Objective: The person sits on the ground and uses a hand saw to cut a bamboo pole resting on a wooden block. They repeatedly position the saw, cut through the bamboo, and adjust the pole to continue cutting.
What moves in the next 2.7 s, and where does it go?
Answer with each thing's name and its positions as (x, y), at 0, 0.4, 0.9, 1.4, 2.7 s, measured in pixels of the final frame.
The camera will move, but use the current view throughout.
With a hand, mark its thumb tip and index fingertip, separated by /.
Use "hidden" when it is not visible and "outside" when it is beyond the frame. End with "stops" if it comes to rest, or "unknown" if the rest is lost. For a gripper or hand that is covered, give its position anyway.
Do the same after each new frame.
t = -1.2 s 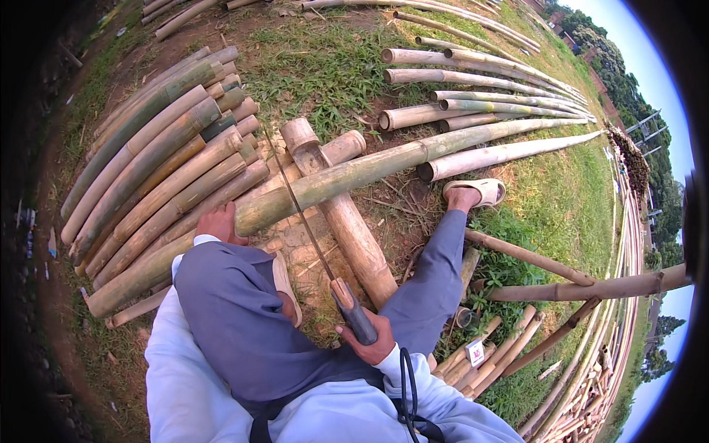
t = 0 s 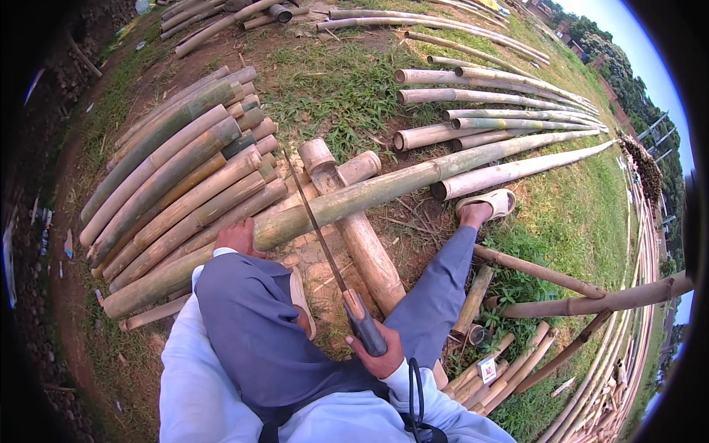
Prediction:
right hand: (348, 338)/(355, 324) (344, 339)/(351, 320) (339, 338)/(345, 320) (339, 335)/(343, 318) (335, 337)/(340, 318)

